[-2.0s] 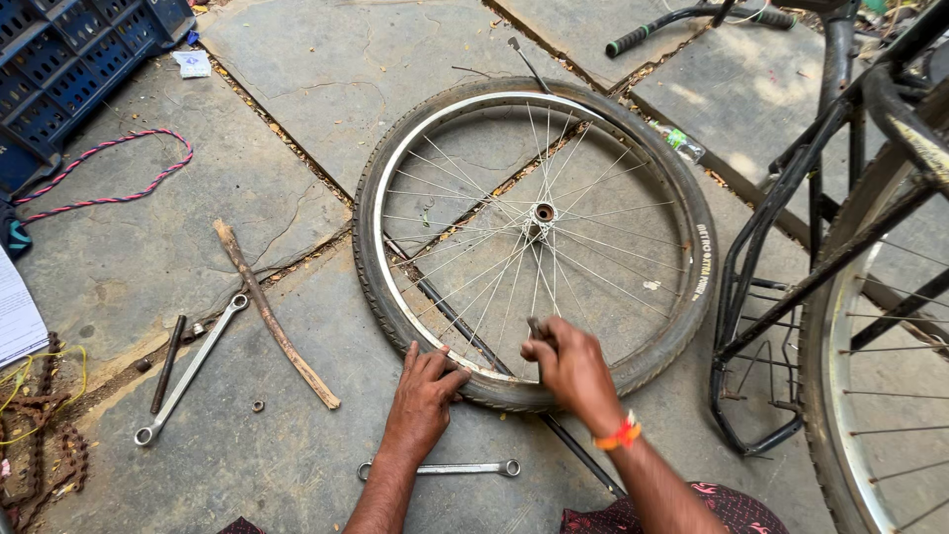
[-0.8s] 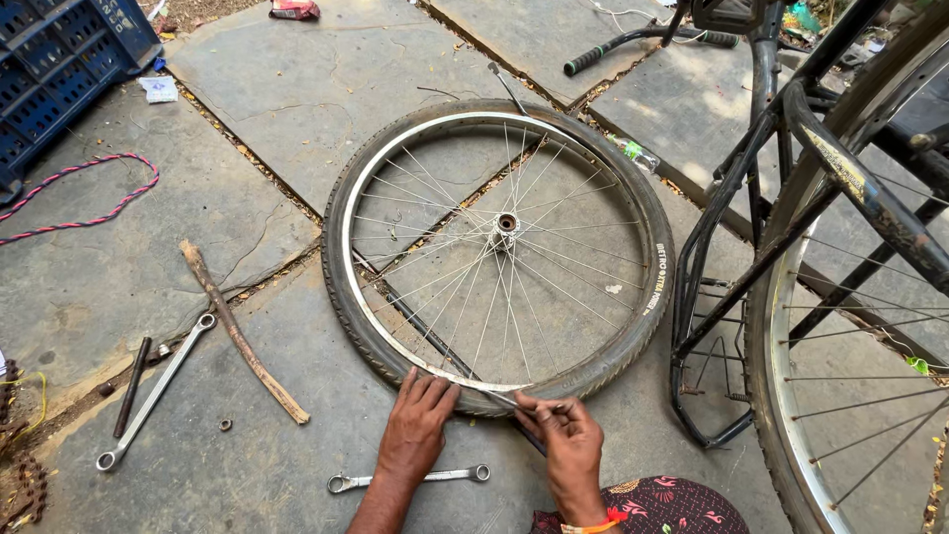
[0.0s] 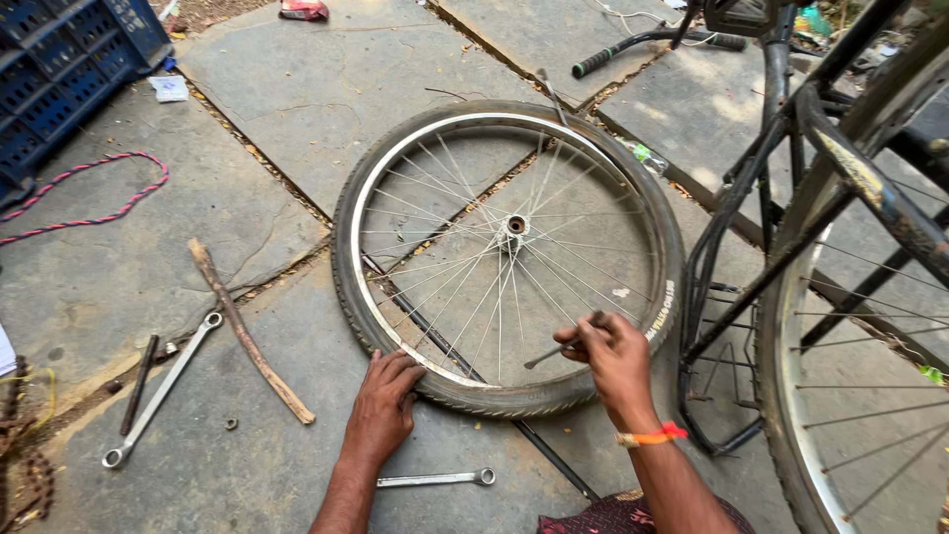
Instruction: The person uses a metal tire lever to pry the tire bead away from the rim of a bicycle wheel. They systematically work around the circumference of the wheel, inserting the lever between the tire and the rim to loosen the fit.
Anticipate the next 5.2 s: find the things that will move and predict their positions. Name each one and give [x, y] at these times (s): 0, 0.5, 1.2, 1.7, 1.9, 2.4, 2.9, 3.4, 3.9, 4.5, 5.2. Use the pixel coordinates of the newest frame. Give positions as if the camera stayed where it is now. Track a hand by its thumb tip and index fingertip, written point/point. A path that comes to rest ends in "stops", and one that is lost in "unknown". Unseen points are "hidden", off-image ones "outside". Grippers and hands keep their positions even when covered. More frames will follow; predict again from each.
metal tire lever: [560, 347] [514, 337] [501, 378] [502, 427] [502, 420] [468, 405] [445, 458] [523, 346] [508, 341] [529, 419] [516, 349]
left hand: [410, 395]/[422, 368] [458, 393]/[428, 363] [459, 398]/[428, 359] [455, 415]/[463, 389] [477, 432]/[490, 403] [408, 394]/[435, 378] [414, 391]/[435, 372] [464, 411]/[439, 374] stops
right hand: [584, 321]/[578, 324] [512, 301]/[513, 308] [495, 382]/[506, 382] [515, 487]/[491, 441] [498, 476]/[494, 427] [491, 438]/[487, 437] [472, 488]/[471, 489] [541, 309]/[533, 310] [503, 306]/[498, 315] [513, 462]/[501, 451] [525, 300]/[521, 303]

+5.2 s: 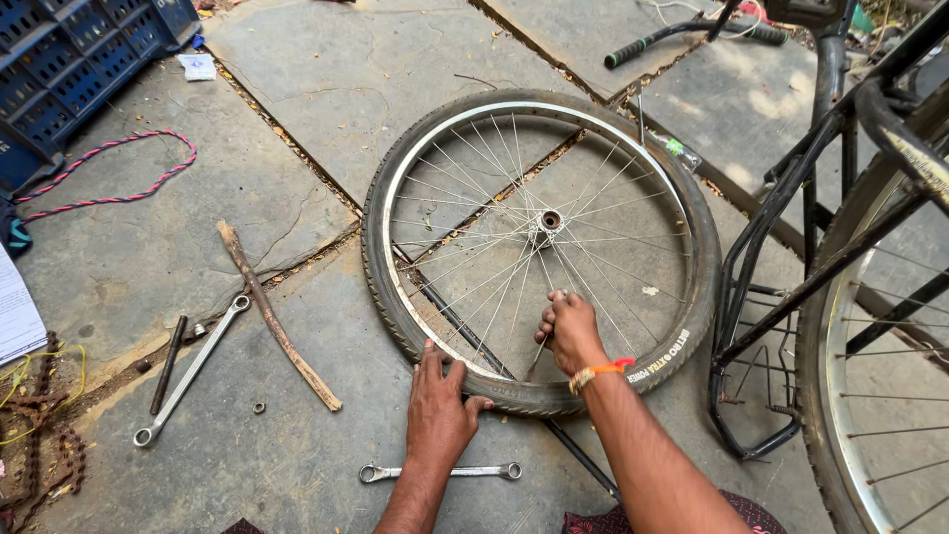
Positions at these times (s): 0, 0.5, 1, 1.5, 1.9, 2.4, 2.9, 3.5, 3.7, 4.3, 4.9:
metal tire lever: [541, 344] [535, 373] [524, 430] [499, 415] [479, 393] [470, 390] [491, 375] [458, 384] [441, 427] [533, 331] [515, 354]
left hand: [489, 403]/[466, 372] [491, 406]/[470, 369] [485, 408]/[466, 372] [441, 384]/[431, 346] [437, 375]/[443, 354] [414, 393]/[445, 356] [430, 372]/[441, 353] [435, 377]/[440, 354] [433, 368]/[442, 347] [437, 373]/[445, 353] [437, 372]/[447, 354]
right hand: [553, 295]/[548, 298] [539, 350]/[529, 354] [522, 477]/[515, 461] [498, 464]/[500, 455] [508, 423]/[504, 417] [480, 423]/[480, 405] [528, 372]/[504, 374] [468, 423]/[469, 415] [465, 450]/[465, 444] [554, 278]/[541, 292] [517, 331]/[509, 350]

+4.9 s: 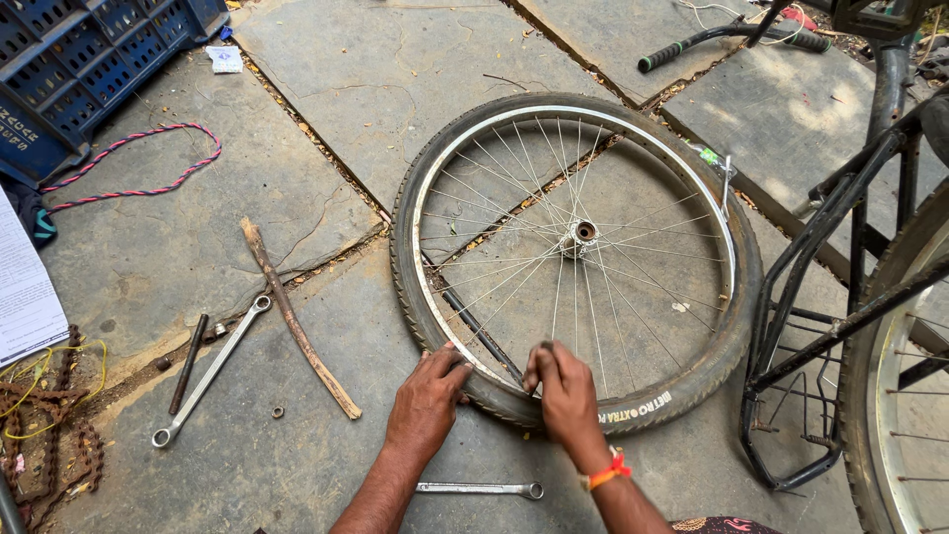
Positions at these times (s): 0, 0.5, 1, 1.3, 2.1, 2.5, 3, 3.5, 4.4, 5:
metal tire lever: [540, 371] [517, 433] [516, 429] [548, 406] [599, 372] [576, 364] [575, 409] [558, 445] [540, 408] [497, 419]
left hand: [457, 385]/[469, 367] [447, 386]/[467, 364] [494, 429]/[504, 398] [479, 417]/[501, 396] [475, 415]/[502, 396] [480, 412]/[503, 395] [478, 411]/[504, 396] [479, 419]/[502, 393] [432, 391]/[457, 366] [440, 401]/[465, 371]
right hand: [543, 348]/[533, 366] [506, 474]/[499, 480] [502, 470]/[494, 464] [592, 409]/[570, 415] [641, 331]/[622, 342] [576, 316]/[568, 331] [576, 404]/[569, 414] [535, 513]/[540, 508] [585, 410]/[563, 412] [512, 461]/[501, 450]

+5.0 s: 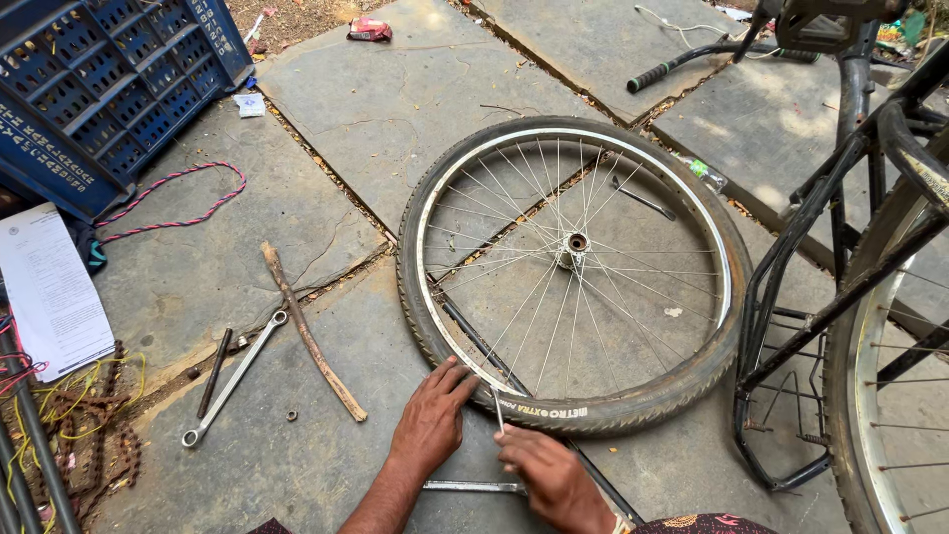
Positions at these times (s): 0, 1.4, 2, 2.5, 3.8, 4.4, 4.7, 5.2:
metal tire lever: [501, 420] [549, 361] [542, 384] [529, 434] [533, 421] [516, 435] [587, 441] [738, 428]
left hand: [449, 405]/[472, 376] [456, 401]/[474, 376] [456, 404]/[475, 376] [454, 410]/[474, 375] [486, 336]/[482, 317] [474, 343]/[476, 322] [465, 332]/[472, 314] [482, 340]/[469, 323]
right hand: [517, 460]/[505, 449] [561, 316]/[548, 322] [549, 356]/[538, 368] [519, 490]/[513, 485] [539, 457]/[528, 452] [529, 475]/[518, 482] [601, 453]/[588, 453] [718, 423]/[719, 417]

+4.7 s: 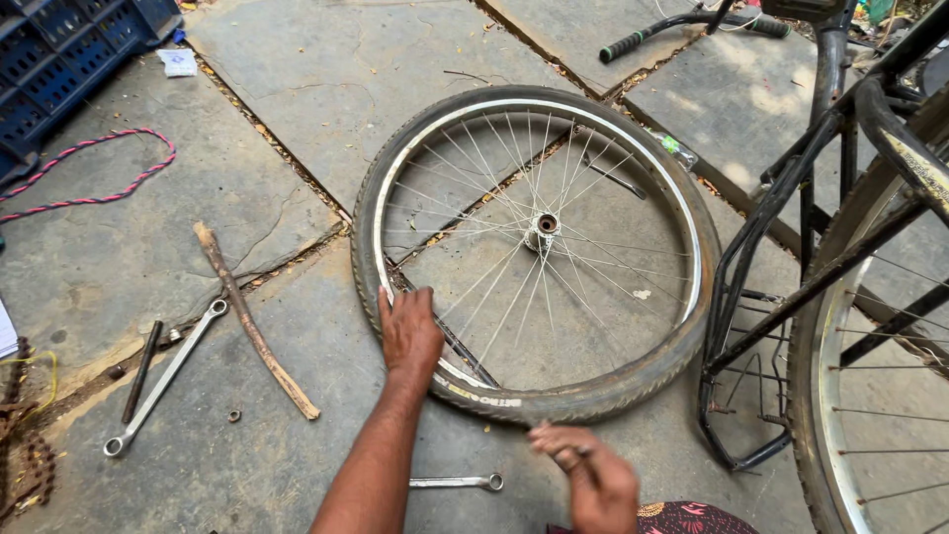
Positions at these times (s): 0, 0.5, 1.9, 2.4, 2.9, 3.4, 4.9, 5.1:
bicycle wheel with tire: [535, 255] [530, 253] [440, 248] [436, 244] [433, 245] [430, 257] [439, 251] [434, 245]
metal tire lever: [546, 435] [693, 409] [433, 339] [432, 352] [420, 383] [438, 440] [430, 434] [439, 470]
left hand: [420, 319]/[427, 298] [438, 327]/[424, 308] [346, 353]/[353, 338] [346, 356]/[352, 339] [342, 355]/[351, 340] [362, 344]/[358, 329] [388, 337]/[379, 344] [384, 335]/[375, 339]
right hand: [561, 447]/[547, 446] [674, 404]/[676, 398] [460, 274]/[447, 294] [422, 297]/[418, 316] [420, 371]/[421, 384] [436, 483]/[436, 485] [427, 479]/[433, 479] [436, 488]/[445, 488]

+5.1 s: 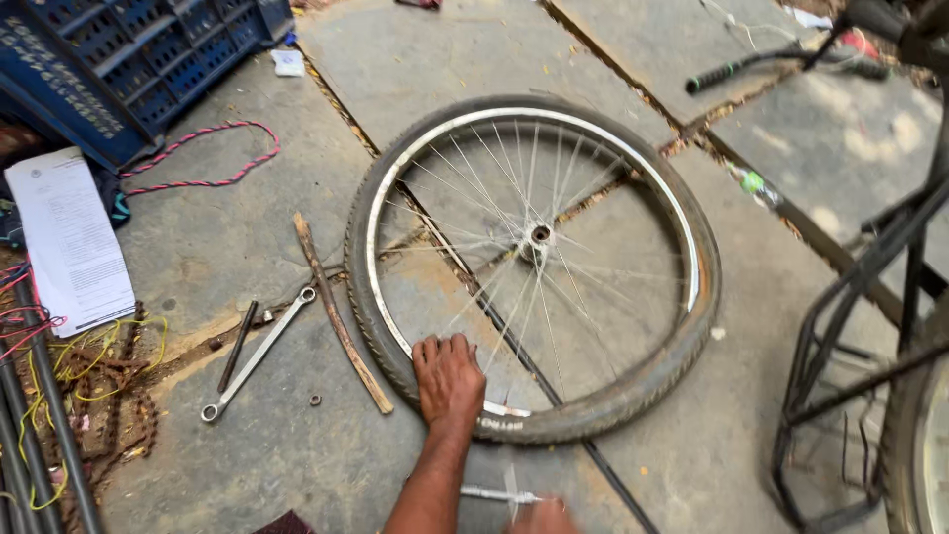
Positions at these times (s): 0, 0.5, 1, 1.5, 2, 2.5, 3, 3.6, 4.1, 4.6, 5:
metal tire lever: [512, 490] [570, 377] [542, 378] [564, 425] [547, 461] [550, 460] [550, 456] [617, 472] [544, 364] [527, 373] [525, 380]
left hand: [474, 347]/[463, 349] [474, 352]/[464, 357] [473, 350]/[463, 355] [472, 354]/[463, 360] [487, 364]/[468, 343] [525, 372]/[510, 380] [531, 369]/[516, 383] [521, 374]/[507, 379] [494, 360]/[479, 366] stops
right hand: [509, 507]/[516, 510] [607, 322]/[595, 347] [530, 325]/[529, 344] [580, 413]/[570, 439] outside [543, 498]/[547, 508] [524, 501]/[539, 506] [703, 447]/[663, 463] [556, 317]/[545, 338] [517, 319]/[512, 334] [518, 336]/[511, 353]

